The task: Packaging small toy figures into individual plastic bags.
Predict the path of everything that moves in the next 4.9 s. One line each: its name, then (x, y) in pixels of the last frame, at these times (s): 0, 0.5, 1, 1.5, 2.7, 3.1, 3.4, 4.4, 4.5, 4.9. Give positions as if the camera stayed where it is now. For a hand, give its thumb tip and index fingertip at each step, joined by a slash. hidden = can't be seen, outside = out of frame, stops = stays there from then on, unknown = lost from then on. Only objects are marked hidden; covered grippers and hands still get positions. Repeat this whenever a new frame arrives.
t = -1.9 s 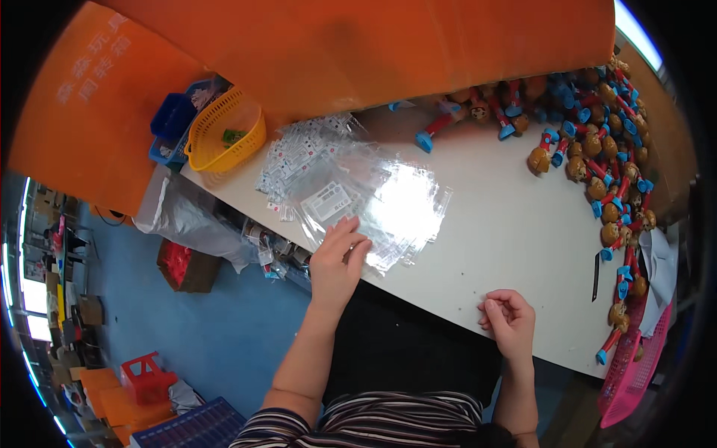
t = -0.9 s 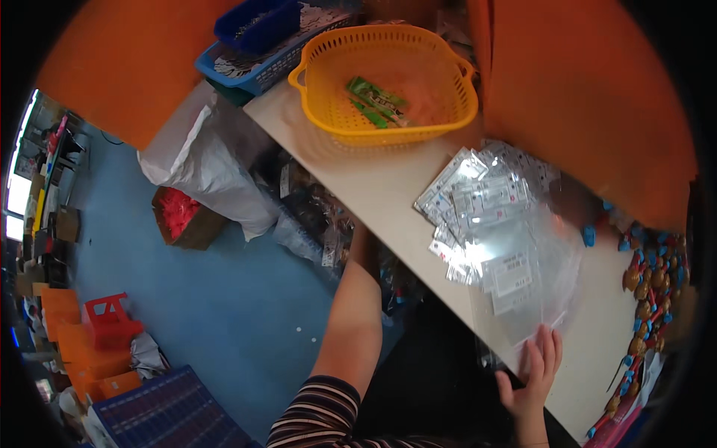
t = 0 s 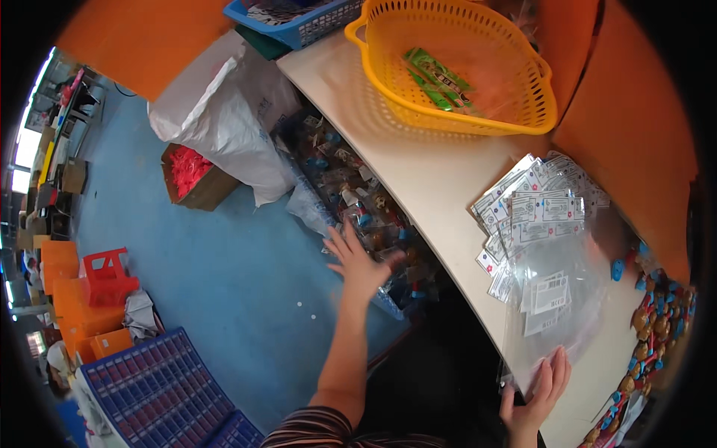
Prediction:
toy figure with brown head, red body and blue base: (646, 321) (646, 321) (646, 321) (646, 321) (646, 321) (633, 294) (613, 331) (580, 403) stops
clear plastic bag with barcode label: (567, 331) (567, 331) (567, 331) (587, 361) (593, 348) (581, 355) (576, 357) (599, 386) (602, 383) (605, 389)
left hand: (400, 251)/(353, 217) (399, 193)/(398, 176) (511, 357)/(521, 344) (550, 386)/(560, 374) (551, 363)/(557, 360) (542, 369)/(546, 369) (544, 369)/(549, 368) (574, 390)/(577, 388) (573, 389)/(578, 388) (568, 399)/(574, 398)
right hand: (515, 385)/(549, 360) (508, 383)/(542, 360) (529, 383)/(537, 380) (568, 366)/(552, 361) (601, 357)/(601, 351) (633, 306)/(642, 281) (618, 328)/(627, 318) (564, 403)/(578, 400) (567, 402)/(583, 397) (563, 404)/(581, 393)

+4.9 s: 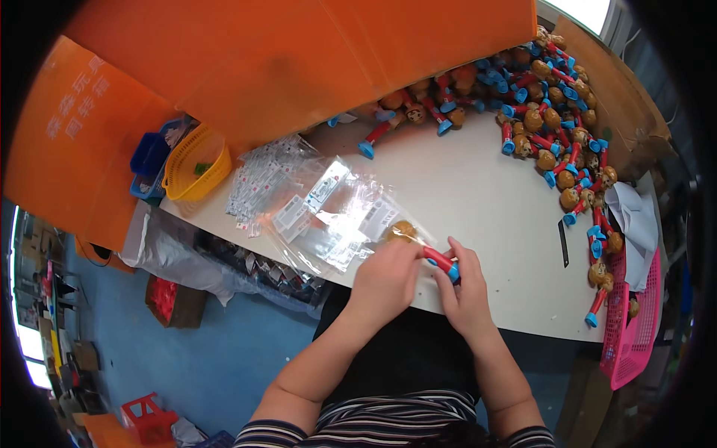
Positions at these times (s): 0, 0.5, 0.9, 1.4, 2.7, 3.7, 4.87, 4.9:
toy figure with brown head, red body and blue base: (426, 250) (409, 249) (415, 273) (408, 252) (425, 236) (426, 236) (442, 233) (443, 233)
clear plastic bag with barcode label: (375, 218) (393, 233) (407, 235) (400, 235) (425, 231) (428, 232) (445, 227) (445, 228)
left hand: (417, 263)/(418, 256) (430, 282)/(431, 274) (426, 292)/(427, 284) (410, 299)/(411, 292) (446, 304)/(450, 291) (443, 305)/(444, 297) (453, 308)/(456, 298) (453, 308)/(456, 298)
right hand: (439, 273)/(444, 249) (439, 292)/(442, 275) (438, 299)/(452, 267) (419, 299)/(433, 265) (459, 285)/(459, 270) (457, 288)/(460, 275) (467, 285)/(472, 283) (468, 285)/(472, 283)

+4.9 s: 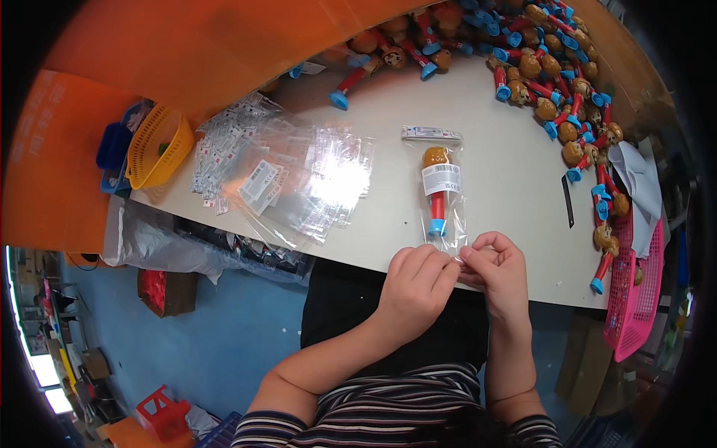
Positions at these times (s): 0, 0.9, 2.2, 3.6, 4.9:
toy figure with brown head, red body and blue base: (437, 190) (442, 189) (451, 187) (451, 201) (440, 195)
clear plastic bag with barcode label: (439, 184) (444, 182) (454, 181) (451, 197) (439, 190)
left hand: (452, 276)/(455, 265) (450, 268)/(457, 259) (159, 130)/(157, 133) (429, 264)/(428, 256) (431, 243)/(420, 223)
right hand: (468, 249)/(473, 246) (464, 248)/(473, 248) (480, 250)/(485, 245) (477, 259)/(484, 257) (470, 236)/(482, 198)

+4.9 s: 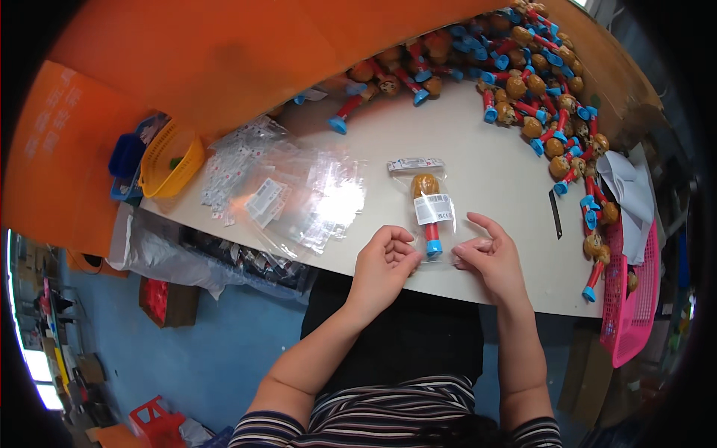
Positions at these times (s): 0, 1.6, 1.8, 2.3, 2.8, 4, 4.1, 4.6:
toy figure with brown head, red body and blue base: (488, 100) (488, 100) (488, 100) (488, 100) (488, 100) (454, 127) (455, 129) (434, 164)
clear plastic bag with barcode label: hidden (265, 199) (284, 199) (301, 202) (304, 198) (328, 196) (336, 196) (334, 201)
left hand: (420, 257)/(410, 238) (305, 235)/(298, 223) (317, 231)/(309, 221) (320, 231)/(317, 222) (332, 234)/(327, 221) (351, 233)/(352, 226) (352, 234)/(355, 226) (365, 231)/(362, 229)
right hand: (458, 250)/(470, 215) (510, 362)/(516, 359) (459, 321)/(458, 323) (340, 220)/(338, 227) (338, 211)/(333, 214) (461, 146)/(475, 137) (460, 140)/(472, 136) (460, 184)/(468, 180)

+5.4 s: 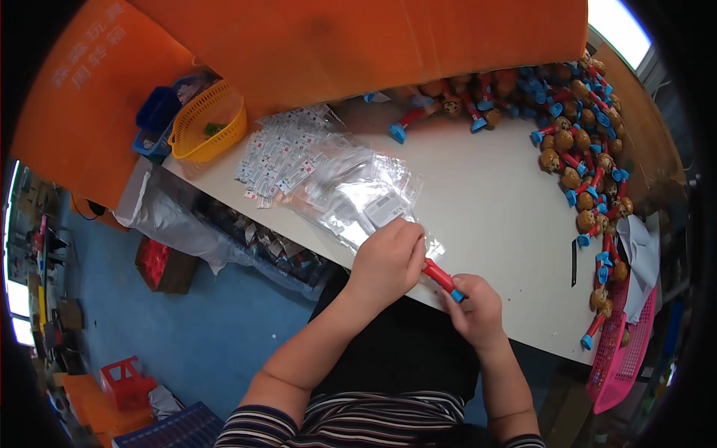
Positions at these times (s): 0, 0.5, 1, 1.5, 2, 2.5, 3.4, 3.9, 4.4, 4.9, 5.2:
toy figure with brown head, red body and blue base: (432, 270) (421, 264) (412, 246) (394, 218) (388, 221) (391, 222) (402, 213) (406, 212) (403, 212) (403, 212) (404, 218)
clear plastic bag with barcode label: (383, 209) (383, 222) (378, 211) (389, 213) (387, 217) (392, 215) (404, 207) (408, 204) (407, 205) (405, 206) (405, 213)
left hand: (421, 240)/(420, 236) (425, 257)/(426, 249) (419, 256)/(419, 248) (417, 273)/(420, 262) (393, 282)/(395, 271) (418, 293)/(419, 283) (208, 112)/(204, 113) (369, 270)/(391, 247) (392, 287)/(409, 272) (384, 281)/(391, 272) (383, 275)/(380, 271)
right hand: (449, 290)/(462, 277) (432, 290)/(440, 268) (439, 276)/(444, 269) (424, 263)/(434, 231) (429, 273)/(430, 265) (428, 271)/(418, 275) (436, 261)/(428, 268) (453, 272)/(454, 257) (446, 277)/(443, 269) (445, 270)/(445, 267) (444, 268)/(447, 266)

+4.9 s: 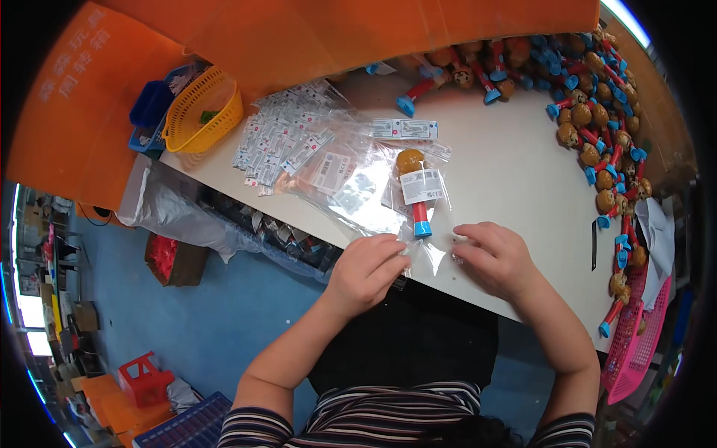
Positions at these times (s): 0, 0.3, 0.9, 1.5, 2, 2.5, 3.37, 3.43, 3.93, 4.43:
toy figure with brown head, red body and blue base: (417, 193) (419, 199) (412, 200) (422, 199) (444, 204) (231, 230) (303, 321) (328, 319) hidden hidden
clear plastic bag with barcode label: (419, 186) (420, 193) (413, 195) (423, 188) (448, 194) (226, 221) (323, 313) (348, 307) hidden hidden
empty clear plastic bag with barcode label: (368, 261) (368, 261) (368, 261) (368, 261) (368, 261) (320, 260) (250, 259) (269, 255) (448, 203) (433, 242)
left hand: (399, 267)/(406, 258) (397, 261)/(395, 257) (406, 248)/(387, 226) (411, 238)/(390, 208) (419, 234)/(390, 201) (232, 249)/(217, 237) (256, 328)/(275, 281) (278, 332)/(302, 288) (246, 201)/(247, 197) (380, 226)/(359, 189)
right hand: (464, 254)/(464, 251) (463, 252)/(465, 249) (451, 251)/(458, 242) (460, 225)/(460, 234) (467, 243)/(472, 247) (432, 256)/(432, 230) (353, 282)/(347, 226) (339, 283)/(329, 243) (455, 200)/(439, 173) (441, 239)/(413, 221)

